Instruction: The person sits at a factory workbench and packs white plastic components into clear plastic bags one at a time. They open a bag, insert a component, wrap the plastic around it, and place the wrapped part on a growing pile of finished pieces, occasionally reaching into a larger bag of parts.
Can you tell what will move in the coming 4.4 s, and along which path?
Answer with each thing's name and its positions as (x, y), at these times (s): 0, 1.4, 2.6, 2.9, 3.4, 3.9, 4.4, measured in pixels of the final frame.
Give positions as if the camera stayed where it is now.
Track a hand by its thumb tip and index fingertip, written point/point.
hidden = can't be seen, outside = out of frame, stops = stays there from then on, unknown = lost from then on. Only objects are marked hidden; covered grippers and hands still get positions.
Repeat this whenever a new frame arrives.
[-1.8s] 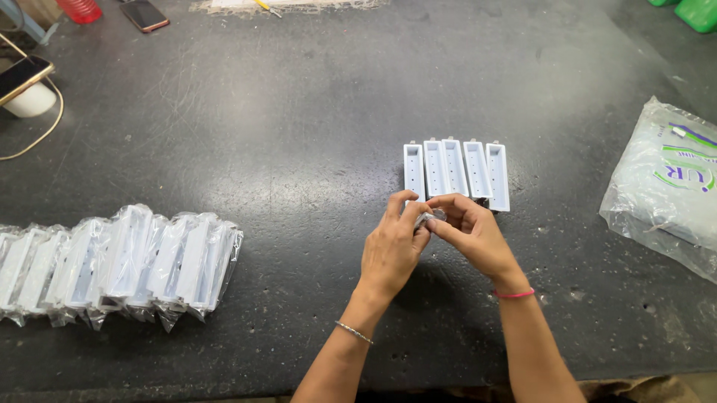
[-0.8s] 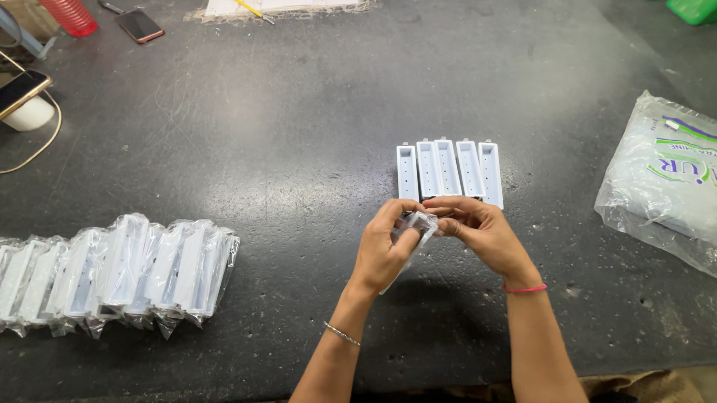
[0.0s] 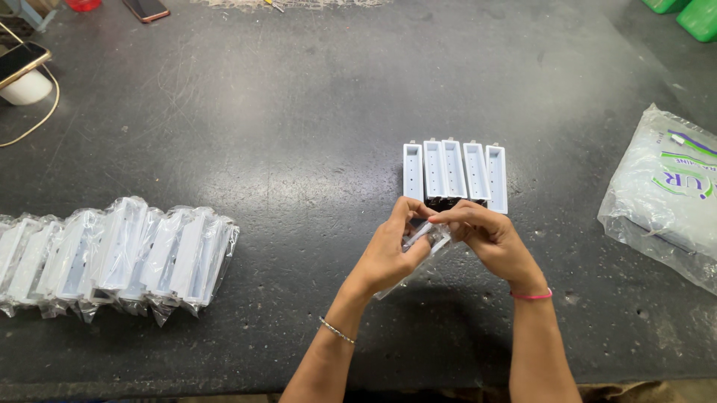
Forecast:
white plastic component in clear wrap: (414, 251) (266, 185) (244, 245) stops
left hand: (426, 242)/(425, 213) (295, 164)/(288, 148) (390, 205)/(378, 180) (385, 209)/(374, 182) (388, 210)/(379, 184) stops
right hand: (451, 235)/(437, 222) (470, 183)/(463, 182) (586, 186)/(587, 179) (628, 255)/(632, 236) (666, 213)/(678, 192) (680, 221)/(679, 218) (672, 223)/(678, 221)

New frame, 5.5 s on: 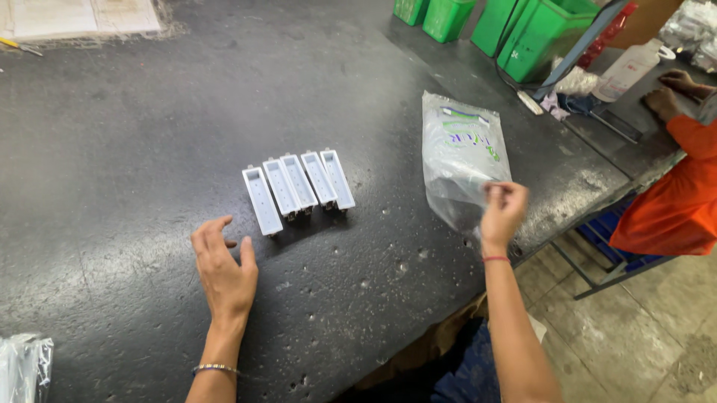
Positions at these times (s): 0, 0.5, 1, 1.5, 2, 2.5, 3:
small clear plastic bag: (465, 204) (446, 209) (377, 239) (344, 257) (323, 228) (267, 228) (172, 210)
spare small clear plastic bags: (465, 204) (449, 207) (395, 233) (414, 214) (473, 198) (453, 158) hidden
left hand: (246, 240)/(227, 218) (296, 251)/(278, 217) (356, 294)/(363, 261) (298, 251)/(300, 247) (293, 245)/(288, 241) (215, 225)/(206, 226) (143, 229)/(138, 229)
right hand: (497, 186)/(500, 185) (428, 209)/(428, 200) (377, 287)/(373, 279) (407, 242)/(416, 219) (447, 208)/(474, 192) (428, 148)/(435, 142) (415, 192)/(420, 186)

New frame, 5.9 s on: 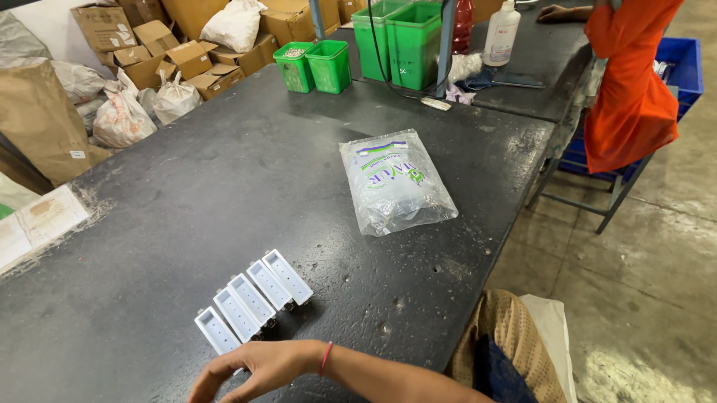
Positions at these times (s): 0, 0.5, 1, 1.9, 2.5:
small clear plastic bag: hidden (222, 387) outside (245, 339) outside
right hand: outside/(204, 402) (234, 387)/(243, 397) unknown

